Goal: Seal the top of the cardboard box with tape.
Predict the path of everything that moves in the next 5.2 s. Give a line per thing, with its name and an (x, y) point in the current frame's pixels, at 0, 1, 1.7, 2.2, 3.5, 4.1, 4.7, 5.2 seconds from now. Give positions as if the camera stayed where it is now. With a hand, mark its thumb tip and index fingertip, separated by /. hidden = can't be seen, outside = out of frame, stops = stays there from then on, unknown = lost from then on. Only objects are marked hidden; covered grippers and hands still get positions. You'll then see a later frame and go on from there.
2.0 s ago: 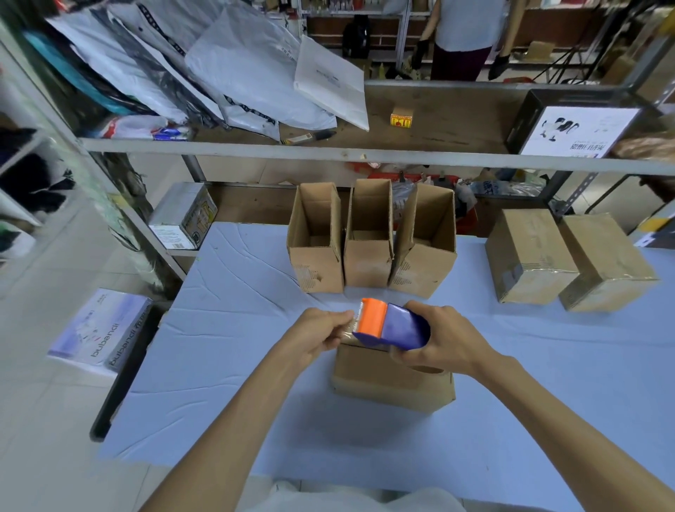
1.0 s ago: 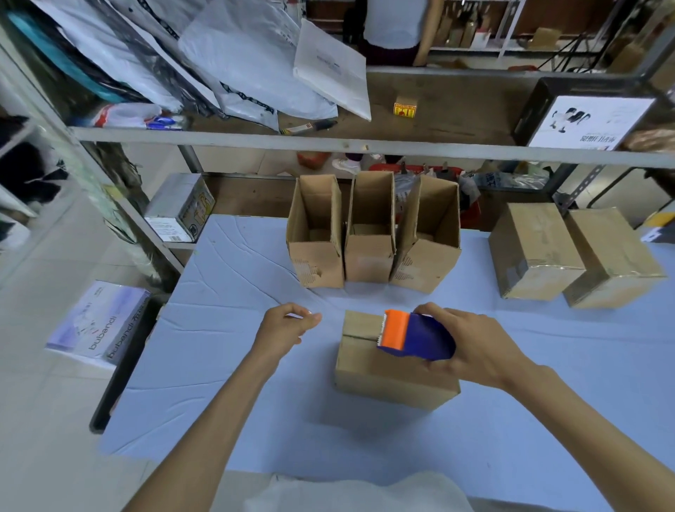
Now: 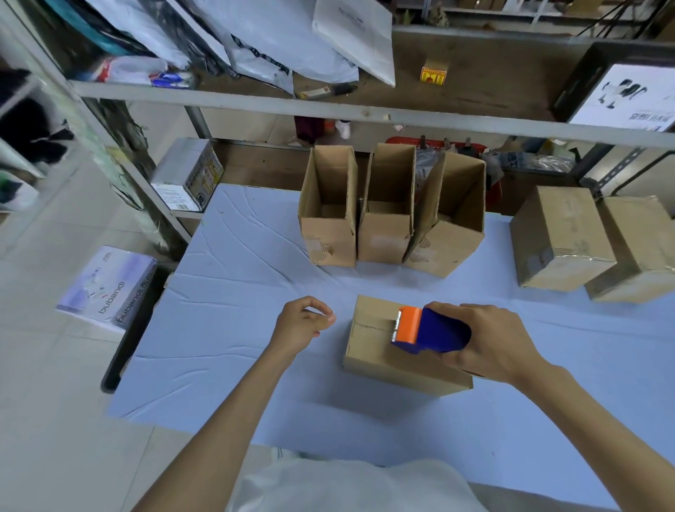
closed brown cardboard box: (404, 354) (404, 354) (406, 355) (372, 344) (380, 335) (342, 330) stops
orange and blue tape dispenser: (429, 330) (423, 331) (422, 334) (384, 319) (460, 334) (420, 325) (435, 331) (454, 342)
left hand: (333, 315)/(329, 315) (346, 328)/(346, 325) (368, 323)/(354, 330) (332, 308)/(324, 311) (337, 305)/(334, 310) (316, 309)/(287, 291) (357, 315)/(365, 301) (362, 317)/(365, 302)
right hand: (433, 350)/(427, 297) (431, 348)/(416, 298) (428, 347)/(415, 302) (389, 338)/(383, 275) (457, 350)/(440, 301) (416, 344)/(401, 300) (433, 345)/(419, 297) (451, 350)/(432, 307)

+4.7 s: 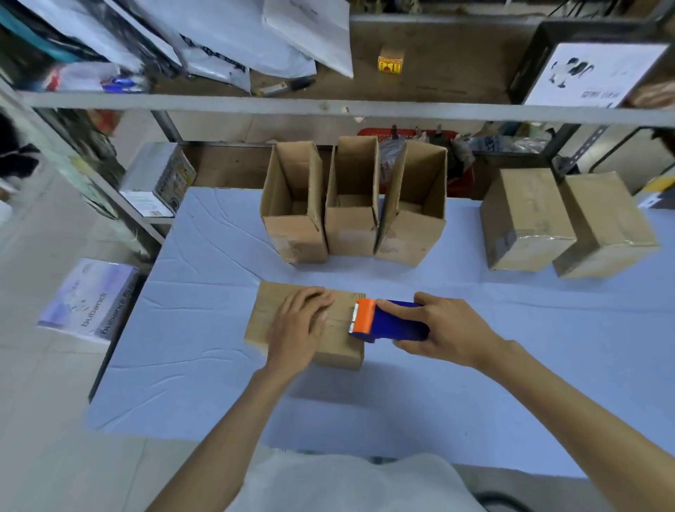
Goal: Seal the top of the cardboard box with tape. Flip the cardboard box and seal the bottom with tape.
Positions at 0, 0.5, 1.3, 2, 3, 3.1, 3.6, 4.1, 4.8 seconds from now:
closed brown cardboard box: (307, 323) (308, 325) (308, 325) (308, 323) (312, 324) (314, 321) (319, 310) (327, 342) (336, 363)
orange and blue tape dispenser: (388, 321) (409, 330) (442, 316) (428, 308) (427, 332) (427, 332) (427, 332) (427, 332) (423, 323)
left hand: (323, 310)/(331, 296) (326, 312)/(331, 296) (325, 312)/(330, 296) (325, 311)/(329, 296) (275, 304)/(257, 305) (275, 307)/(257, 306) (302, 339)/(266, 311) (318, 319)/(314, 286) (337, 318)/(328, 292)
right hand: (394, 334)/(378, 288) (413, 338)/(393, 296) (413, 324)/(395, 318) (435, 342)/(417, 289) (354, 315)/(373, 342) (350, 323)/(372, 346) (352, 307)/(367, 304) (362, 315)/(373, 323) (412, 343)/(426, 327)

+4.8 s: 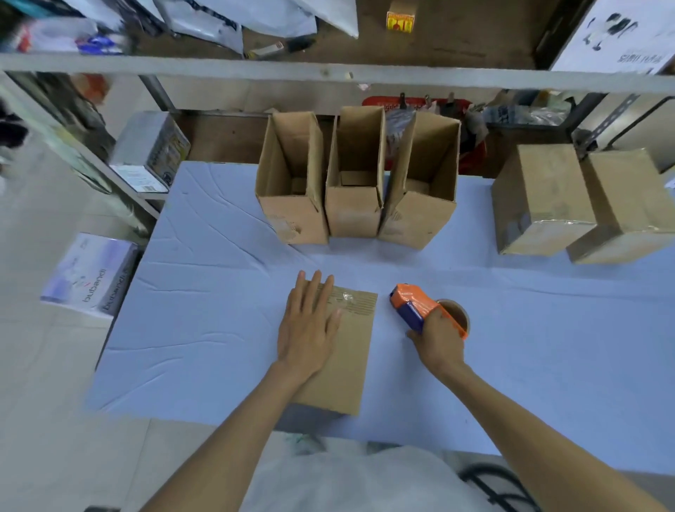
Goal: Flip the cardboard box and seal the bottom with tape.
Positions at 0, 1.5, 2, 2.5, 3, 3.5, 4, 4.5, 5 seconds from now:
orange and blue tape dispenser: (427, 311) (428, 301) (431, 316) (420, 306) (446, 297) (441, 296) (436, 297) (434, 296) (428, 297)
left hand: (336, 307)/(327, 278) (366, 292)/(389, 294) (388, 298)/(395, 295) (355, 300)/(373, 298) (336, 291)/(355, 292) (368, 291)/(364, 289) (370, 289)/(354, 276) (368, 286)/(346, 269) (353, 283)/(345, 273)
right hand: (414, 331)/(429, 314) (439, 315)/(434, 287) (430, 345)/(436, 293) (416, 334)/(424, 293) (445, 323)/(450, 291) (443, 322)/(448, 294) (438, 322)/(443, 293) (435, 322)/(440, 288) (430, 322)/(434, 288)

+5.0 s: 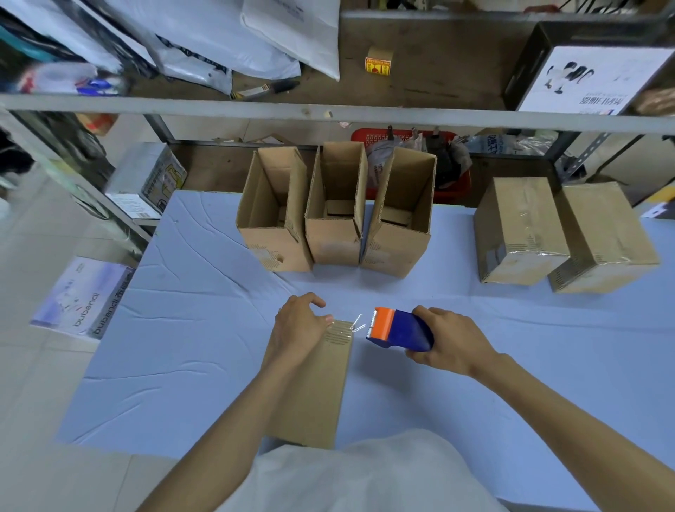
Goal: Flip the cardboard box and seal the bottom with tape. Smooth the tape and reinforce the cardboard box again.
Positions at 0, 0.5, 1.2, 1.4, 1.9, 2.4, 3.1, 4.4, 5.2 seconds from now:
closed brown cardboard box: (312, 380) (327, 372) (309, 358) (301, 350) (299, 344) (302, 337) (304, 337) (304, 343) (333, 328)
orange and blue tape dispenser: (400, 329) (400, 322) (351, 293) (348, 294) (358, 306) (419, 344) (384, 323) (395, 362) (395, 362)
left hand: (331, 313)/(323, 303) (363, 327)/(312, 289) (365, 354)/(321, 294) (350, 342)/(315, 285) (344, 337)/(318, 276) (342, 337)/(321, 275) (343, 333)/(316, 274) (338, 324)/(313, 282) (308, 287)/(303, 282)
right hand: (405, 354)/(410, 319) (401, 346)/(409, 307) (351, 307)/(367, 272) (351, 308)/(353, 258) (363, 310)/(357, 271) (422, 355)/(412, 313) (390, 323)/(386, 305) (363, 324)/(377, 305) (354, 297)/(370, 288)

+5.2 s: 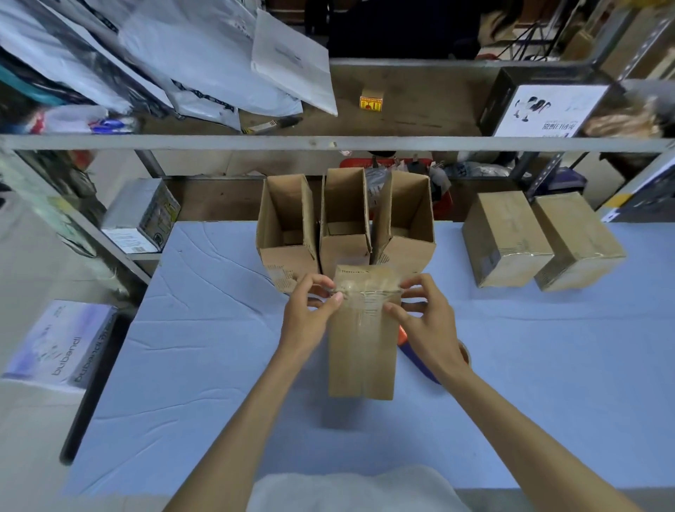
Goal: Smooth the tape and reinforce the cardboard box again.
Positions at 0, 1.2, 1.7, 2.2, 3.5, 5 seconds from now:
closed brown cardboard box: (364, 333) (368, 333) (367, 331) (368, 331) (341, 345) (344, 347)
orange and blue tape dispenser: (427, 357) (427, 357) (427, 357) (427, 357) (427, 357) (414, 317)
left hand: (339, 295)/(334, 291) (346, 289)/(341, 273) (347, 287)/(344, 278) (334, 282)/(339, 277) (338, 356)/(300, 315) (368, 332)/(381, 307)
right hand: (385, 299)/(400, 289) (374, 286)/(399, 273) (389, 284)/(395, 277) (397, 273)/(389, 275) (369, 339)/(362, 334) (421, 335)/(426, 328)

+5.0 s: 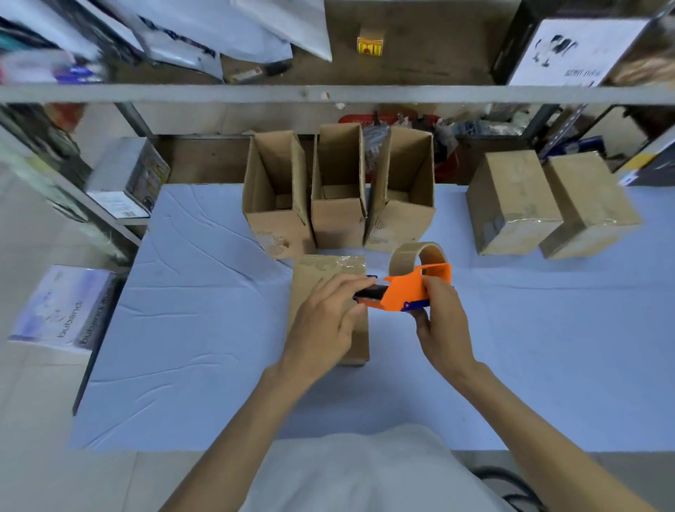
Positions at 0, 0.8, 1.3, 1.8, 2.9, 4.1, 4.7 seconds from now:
closed brown cardboard box: (329, 306) (329, 306) (329, 306) (329, 306) (329, 306) (342, 317) (341, 318)
orange and blue tape dispenser: (406, 287) (376, 285) (367, 282) (367, 300) (400, 339) (459, 356) (458, 358)
left hand: (356, 302)/(371, 277) (351, 278)/(350, 261) (332, 262)/(336, 258) (337, 278)/(336, 286) (333, 339)/(351, 336) (357, 346)/(332, 331) (359, 345)/(328, 332)
right hand: (414, 305)/(419, 298) (378, 304)/(385, 277) (375, 304)/(378, 266) (363, 332)/(379, 282) (403, 361)/(409, 331) (465, 380)/(461, 346) (461, 380)/(461, 349)

